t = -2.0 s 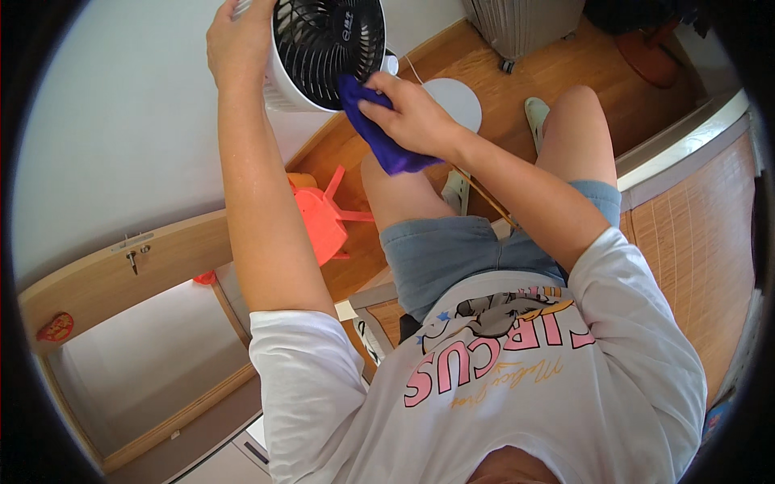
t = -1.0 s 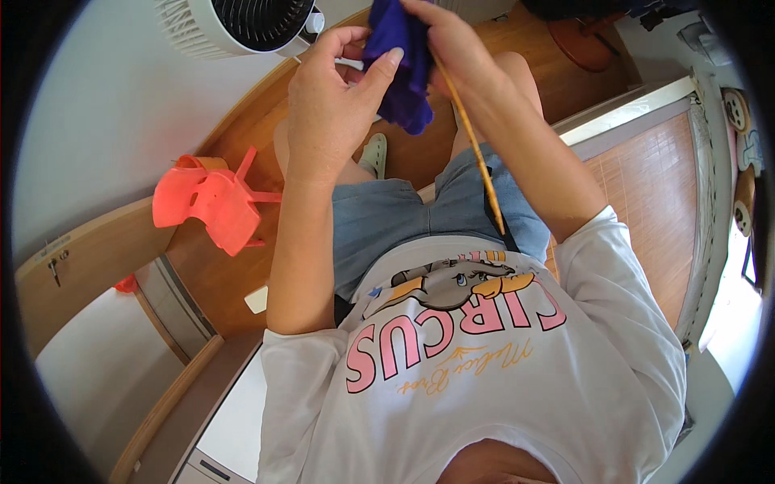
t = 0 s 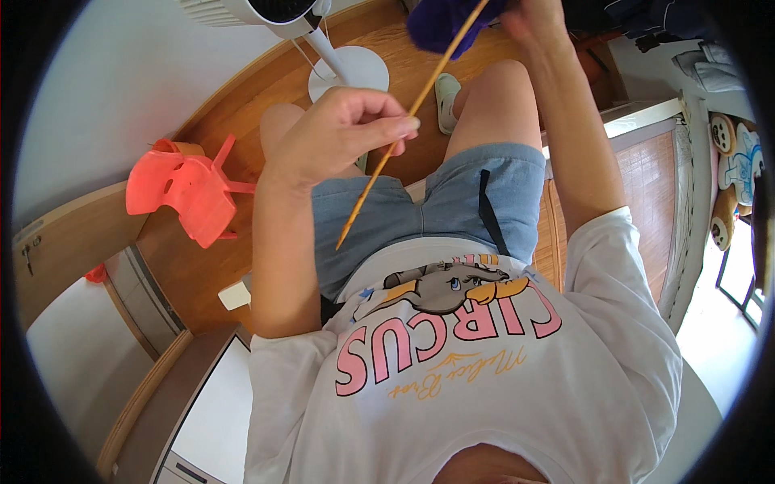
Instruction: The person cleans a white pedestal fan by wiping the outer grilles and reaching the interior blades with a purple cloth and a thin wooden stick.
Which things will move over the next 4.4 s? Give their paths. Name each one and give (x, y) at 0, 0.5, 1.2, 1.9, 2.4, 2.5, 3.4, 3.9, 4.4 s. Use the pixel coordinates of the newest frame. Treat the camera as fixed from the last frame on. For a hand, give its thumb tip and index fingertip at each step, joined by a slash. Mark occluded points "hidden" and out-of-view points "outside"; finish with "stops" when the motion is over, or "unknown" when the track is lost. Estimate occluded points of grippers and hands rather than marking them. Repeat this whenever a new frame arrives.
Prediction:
purple cloth: (446, 24) (491, 87) (500, 44) (441, 146) (422, 67) (418, 58) (387, 93) (447, 119) (397, 96)
thin wooden stick: (414, 109) (321, 104) (309, 67) (349, 55) (347, 46) (367, 47) (358, 35) (417, 49) (361, 47)
left hand: (407, 123)/(405, 138) (317, 96)/(330, 108) (323, 82)/(341, 82) (353, 68)/(369, 74) (366, 68)/(371, 72) (400, 77)/(385, 74) (383, 69)/(372, 80) (436, 81)/(422, 90) (390, 65)/(381, 76)
right hand: outside (475, 145)/(464, 151) outside (437, 130)/(431, 124) (441, 31)/(410, 33) (439, 24)/(406, 28) (514, 48)/(450, 39) (472, 26)/(430, 27) (469, 156)/(465, 155)

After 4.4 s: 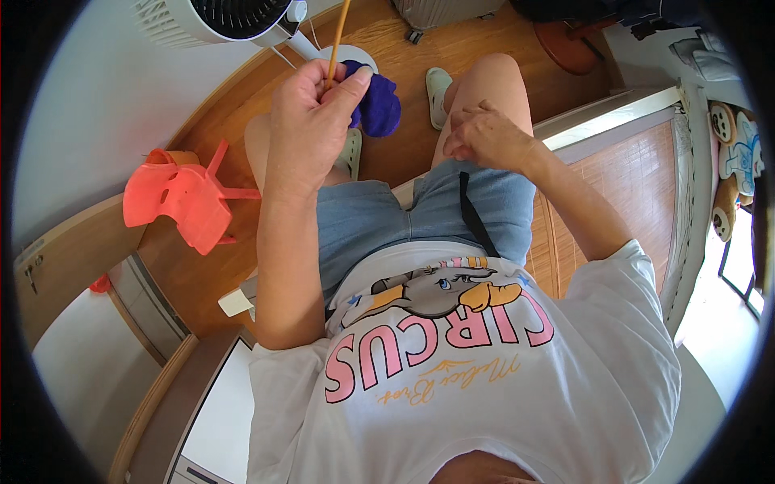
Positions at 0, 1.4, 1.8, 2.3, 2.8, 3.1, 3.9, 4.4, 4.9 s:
purple cloth: (375, 103) (377, 75) (394, 40) outside (370, 19) (329, 87) (379, 10) (320, 62) (318, 66)
thin wooden stick: (335, 54) (238, 54) (257, 44) (327, 52) hidden hidden hidden hidden hidden
left hand: (366, 71)/(358, 82) (270, 92)/(269, 104) (281, 92)/(281, 103) (306, 104)/(327, 122) (315, 83)/(318, 66) (347, 124)/(343, 79) (289, 109)/(308, 111) (279, 126)/(294, 112) (350, 125)/(349, 101)
right hand: (460, 156)/(456, 154) (407, 27)/(388, 31) outside outside (331, 200)/(275, 174) outside outside (470, 15)/outside (330, 114)/(322, 78)

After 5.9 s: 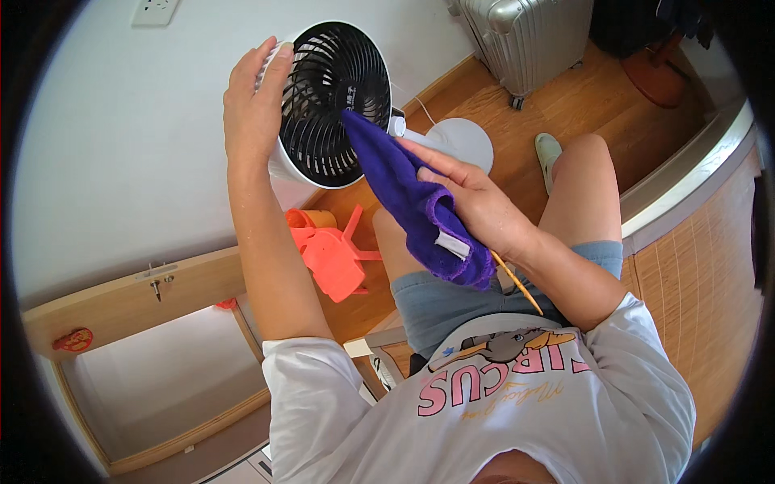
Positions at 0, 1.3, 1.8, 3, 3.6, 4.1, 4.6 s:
purple cloth: (418, 203) (434, 181) (407, 206) (417, 220) (429, 244) (456, 243) (470, 278)
thin wooden stick: (504, 267) (561, 247) (545, 276) (533, 287) (550, 329) (559, 331) (599, 346)
white pedestal fan: (327, 105) (327, 118) (333, 118) (352, 116) (358, 125) (377, 129) (380, 162)
left hand: (285, 47)/(273, 41) (277, 61)/(276, 52) (280, 64)/(287, 48) (297, 72)/(300, 56) (300, 80)/(303, 59) (333, 94)/(321, 69) (342, 150)/(325, 113)
right hand: (419, 175)/(395, 145) (420, 156)/(393, 131) (403, 188)/(374, 157) (399, 184)/(374, 155) (445, 224)/(419, 183) (461, 217)/(435, 175) (476, 257)/(444, 219)

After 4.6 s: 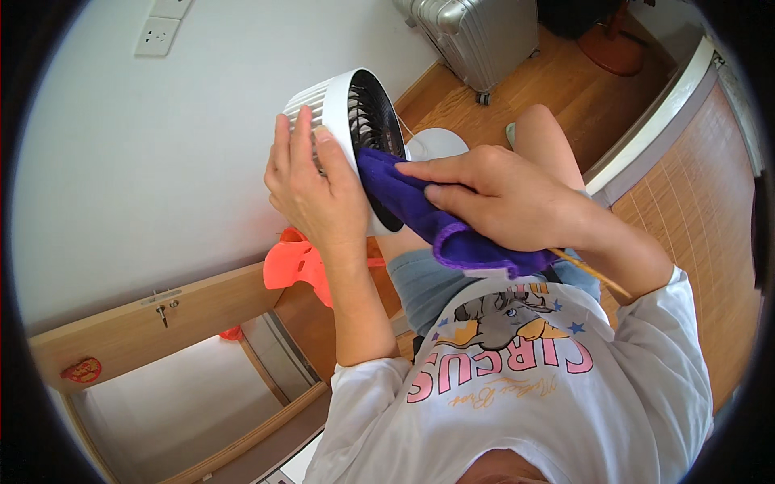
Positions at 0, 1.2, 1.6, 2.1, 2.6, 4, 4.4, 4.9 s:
purple cloth: (436, 218) (450, 185) (438, 185) (425, 174) (411, 191) (440, 168) (433, 185) (465, 160)
thin wooden stick: (572, 260) (626, 273) (608, 281) (612, 264) (572, 274) (593, 236) (588, 256) (610, 235)
white pedestal fan: (354, 143) (364, 136) (355, 135) (336, 134) (339, 136) (336, 142) (346, 144) (349, 135)
left hand: (322, 133)/(307, 111) (330, 103)/(316, 88) (312, 96)/(308, 85) (291, 101)/(291, 90) (294, 104)/(295, 92) (290, 118)/(291, 104) (295, 114)/(296, 101) (291, 103)/(296, 95)
right hand: (435, 194)/(408, 175) (461, 170)/(431, 140) (460, 177)/(436, 153) (446, 158)/(422, 141) (426, 179)/(401, 154) (449, 142)/(428, 130) (448, 165)/(428, 150) (472, 139)/(449, 119)

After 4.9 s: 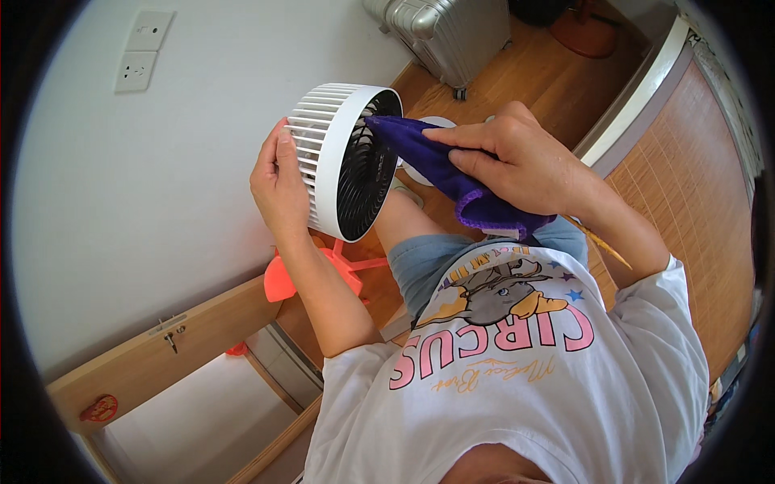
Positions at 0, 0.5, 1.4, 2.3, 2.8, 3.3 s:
purple cloth: (454, 178) (461, 200) (489, 174) (496, 180) (453, 193) (408, 210)
thin wooden stick: (589, 234) (588, 208) (595, 219) (573, 217) (524, 203) (528, 188)
white pedestal fan: (344, 161) (352, 172) (355, 135) (357, 116) stops
left hand: (282, 133)/(284, 122) (287, 146)/(290, 134) (283, 109)/(283, 105) (463, 173)/(458, 167) (406, 145)/(410, 143) (344, 172)/(355, 171)
right hand: (460, 159)/(436, 140) (450, 175)/(419, 159) (494, 156)/(470, 139) (508, 181)/(474, 143) (519, 222)/(478, 177) (550, 196)/(519, 165)

